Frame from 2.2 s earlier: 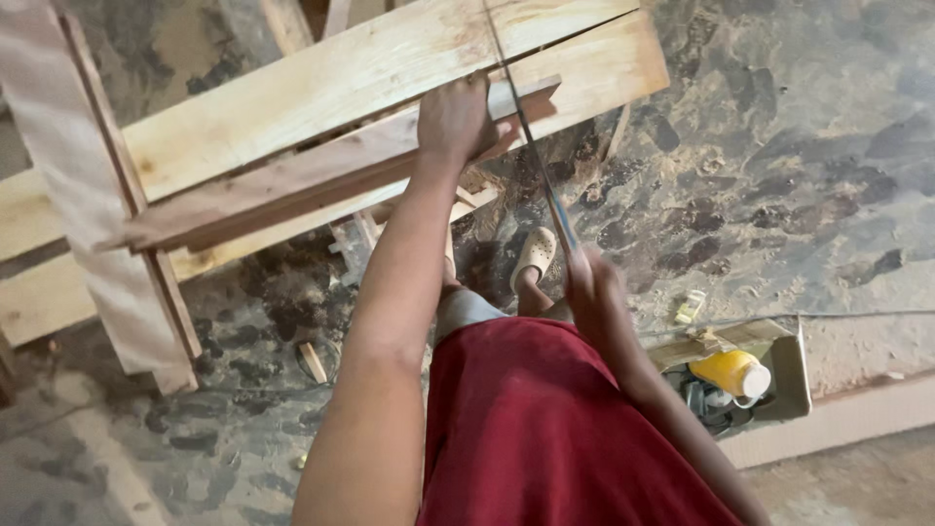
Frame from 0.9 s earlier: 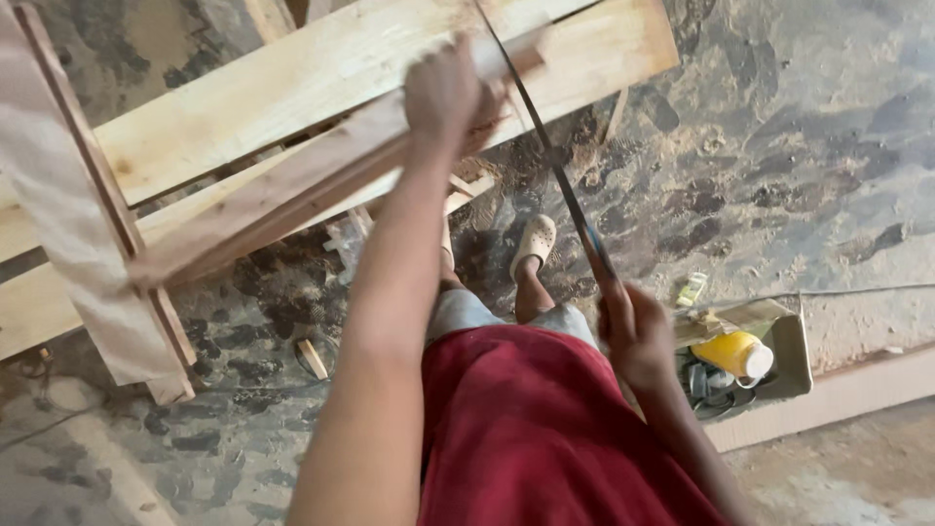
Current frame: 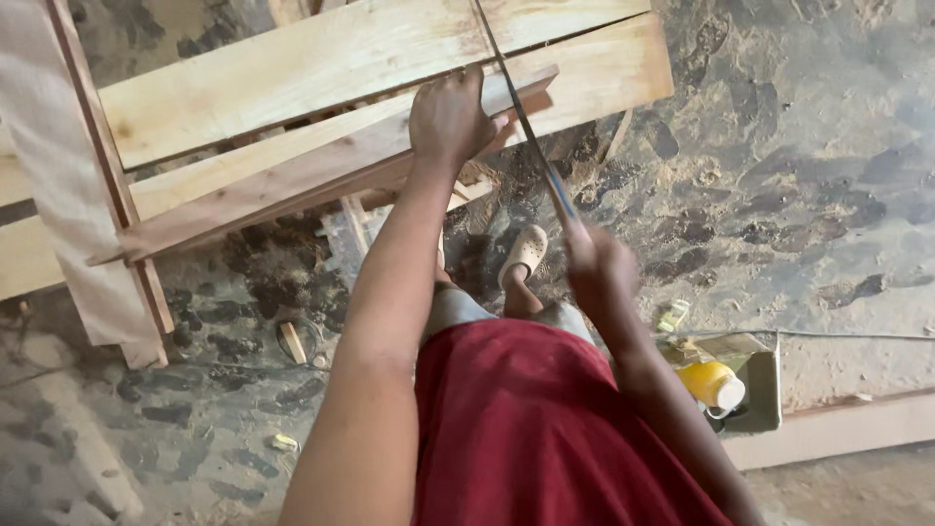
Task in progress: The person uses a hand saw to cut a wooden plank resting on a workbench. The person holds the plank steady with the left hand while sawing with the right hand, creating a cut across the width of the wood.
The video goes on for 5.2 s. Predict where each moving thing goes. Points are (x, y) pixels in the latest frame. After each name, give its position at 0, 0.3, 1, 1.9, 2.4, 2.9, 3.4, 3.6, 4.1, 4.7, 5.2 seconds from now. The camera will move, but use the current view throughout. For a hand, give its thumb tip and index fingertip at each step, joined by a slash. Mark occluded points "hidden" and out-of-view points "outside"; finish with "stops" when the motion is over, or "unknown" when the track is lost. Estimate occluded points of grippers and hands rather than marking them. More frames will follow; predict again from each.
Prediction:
hand saw: (538, 158) (566, 209) (542, 170) (576, 232) (572, 227) (570, 222) (560, 211) (536, 136) (540, 158) (556, 205) (554, 209)
left hand: (505, 112)/(468, 80) (478, 89)/(472, 71) (496, 103)/(466, 75) (501, 108)/(466, 71) (489, 91)/(467, 66) (487, 95)/(472, 62) (465, 90)/(468, 70) (504, 111)/(467, 72) (473, 75)/(465, 66) (487, 82)/(466, 71) (499, 99)/(463, 73)
right hand: (580, 234)/(571, 258) (616, 305)/(601, 332) (574, 249)/(569, 270) (626, 318)/(610, 341) (615, 315)/(601, 329) (608, 303)/(600, 327) (602, 293)/(592, 318) (581, 230)/(573, 256) (584, 244)/(581, 271) (602, 296)/(593, 311) (602, 297)/(595, 314)

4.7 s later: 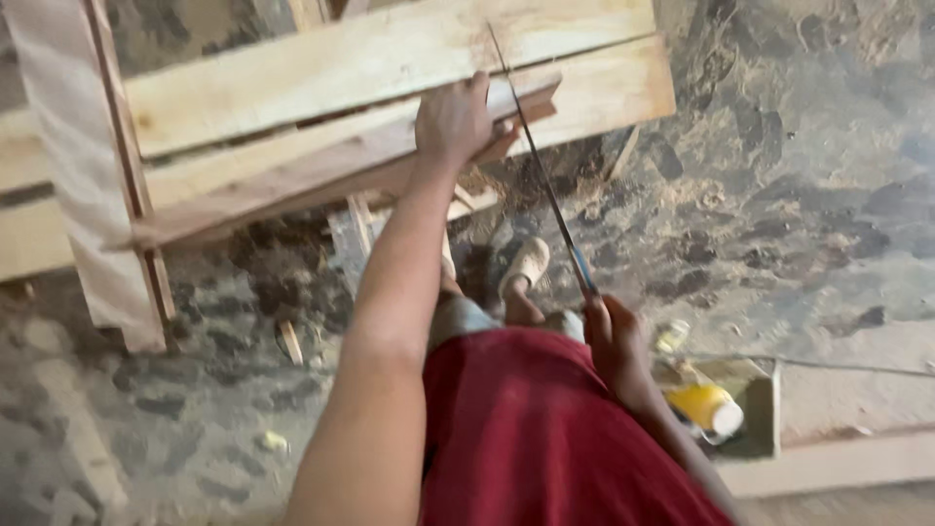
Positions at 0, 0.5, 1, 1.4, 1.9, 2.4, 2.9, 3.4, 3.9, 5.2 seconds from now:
hand saw: (558, 212) (556, 215) (569, 231) (619, 193) (662, 203) (664, 194) (659, 184) (669, 183) (638, 168) (675, 194)
reddish wooden plank with tenons: (339, 165) (332, 167) (329, 161) (324, 152) (307, 131) (307, 131) (339, 149) (374, 132) (407, 122) (392, 109)
left hand: (496, 93)/(477, 81) (507, 109)/(474, 83) (470, 100)/(469, 70) (505, 103)/(471, 58) (553, 138)/(599, 88) (563, 124)/(560, 118) (468, 137)/(475, 136) (288, 162)/(218, 190) (364, 128)/(375, 124) (429, 135)/(430, 97)
right hand: (600, 302)/(590, 318) (600, 302)/(593, 319) (616, 320)/(605, 335) (649, 300)/(628, 320) (684, 298)/(657, 306) (688, 285)/(661, 294) (685, 265)/(657, 275) (680, 256)/(649, 265) (636, 245)/(612, 259) (667, 268)/(640, 277)

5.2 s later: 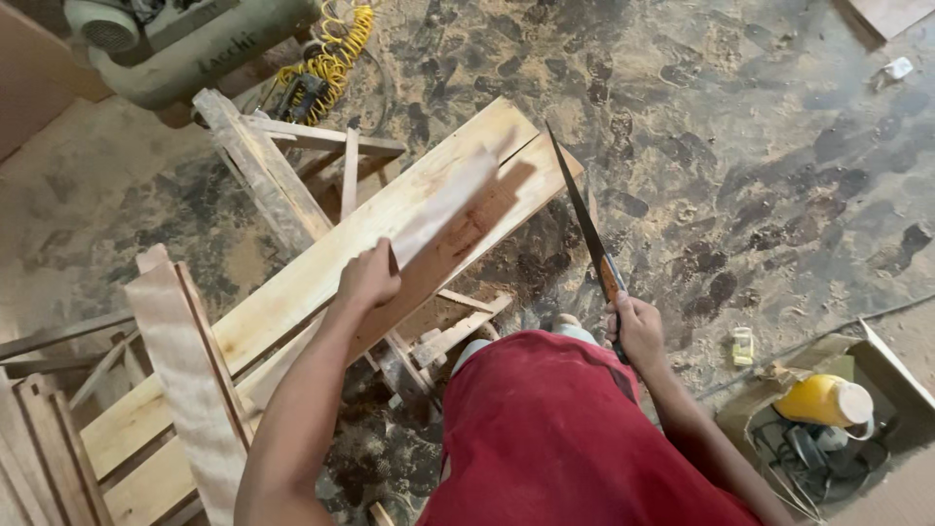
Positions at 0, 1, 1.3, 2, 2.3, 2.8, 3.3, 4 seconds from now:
hand saw: (592, 241) (543, 263) (543, 252) (523, 259) (514, 266) (502, 228) (490, 236) (497, 245)
reddish wooden plank with tenons: (383, 285) (397, 277) (395, 270) (398, 279) (390, 288) (370, 309) (365, 310) (363, 313)
left hand: (392, 276)/(385, 254) (468, 249)/(432, 196) (461, 247)/(431, 233) (472, 252)/(441, 241) (467, 251)/(438, 239) (453, 214)/(438, 210) (457, 203)/(442, 220) (458, 204)/(444, 225)
right hand: (624, 296)/(611, 315) (559, 314)/(573, 313) (557, 314)/(571, 320) (545, 321)/(560, 329) (541, 315)/(550, 314) (555, 277)/(549, 299) (529, 269)/(534, 295) (547, 284)/(544, 315)

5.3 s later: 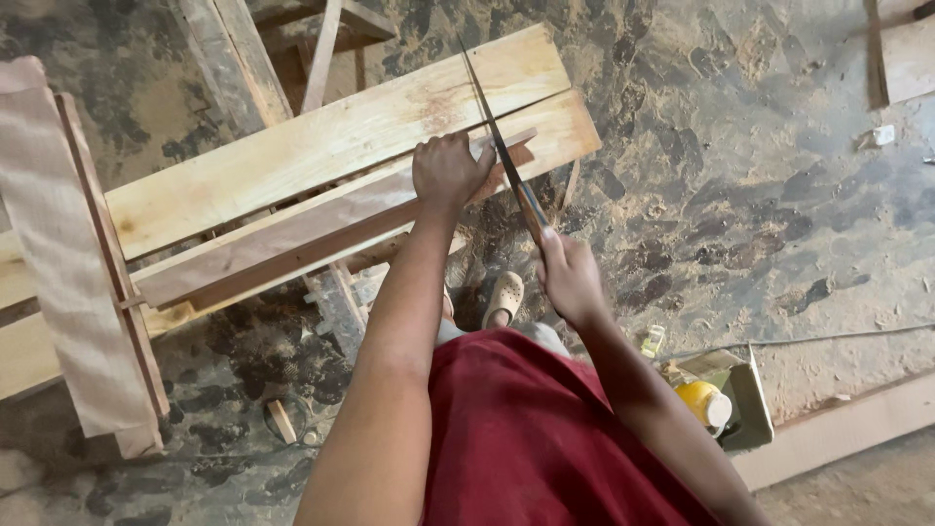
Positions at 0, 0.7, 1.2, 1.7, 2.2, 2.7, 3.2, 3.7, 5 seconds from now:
hand saw: (511, 172) (530, 218) (526, 212) (520, 198) (509, 171) (511, 179) (519, 185) (515, 177) (543, 258)
right hand: (557, 240)/(544, 274) (573, 280)/(559, 309) (570, 280)/(561, 313) (561, 272)/(557, 297) (554, 242)/(544, 275) (551, 246)/(541, 270) (564, 267)/(554, 293) (561, 257)/(553, 284) (585, 325)/(569, 344)

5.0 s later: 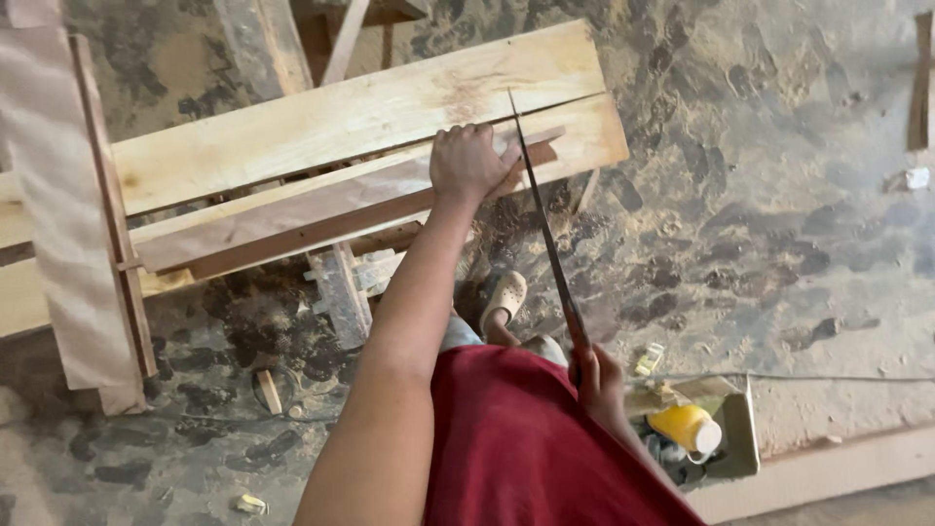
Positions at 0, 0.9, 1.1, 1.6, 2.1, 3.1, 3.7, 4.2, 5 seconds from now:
hand saw: (555, 263) (554, 257) (537, 192) (534, 177) (531, 159) (532, 152) (536, 179) (541, 181) (535, 189)
right hand: (589, 336)/(570, 353) (587, 329)/(570, 345) (572, 279)/(560, 297) (567, 269)/(562, 284) (569, 257)/(556, 274) (567, 247)/(553, 272) (575, 264)/(566, 274) (578, 265)/(567, 286) (568, 278)/(560, 295)

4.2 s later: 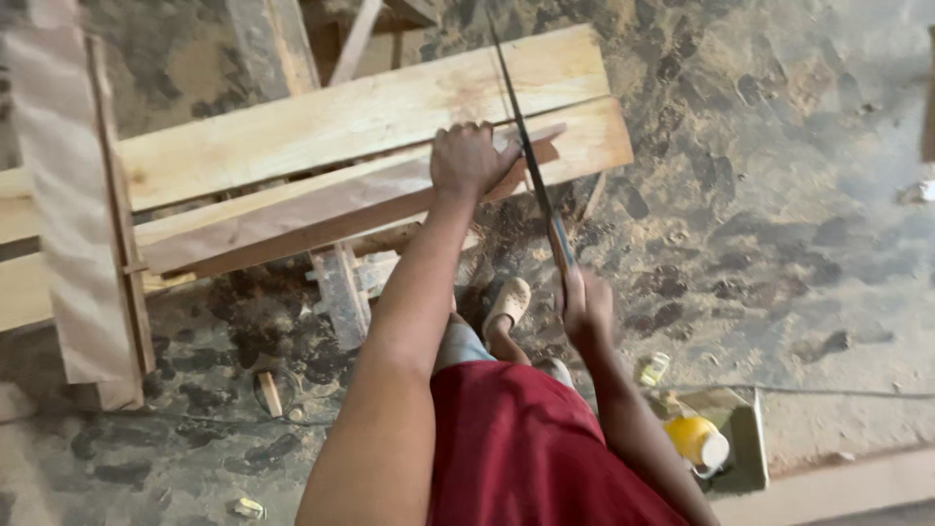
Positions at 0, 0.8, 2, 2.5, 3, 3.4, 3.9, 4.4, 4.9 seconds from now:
hand saw: (542, 193) (537, 202) (547, 230) (553, 246) (550, 221) (537, 176) (539, 183) (540, 178) (552, 212)
left hand: (520, 143)/(482, 153) (517, 135)/(483, 145) (516, 130)/(483, 139) stops
right hand: (577, 277)/(566, 297) (567, 290)/(558, 306) (582, 301)/(566, 313) (582, 318)/(569, 335) (581, 302)/(567, 319) (576, 264)/(565, 284) (576, 269)/(566, 288) (576, 271)/(569, 283) (585, 291)/(572, 312)

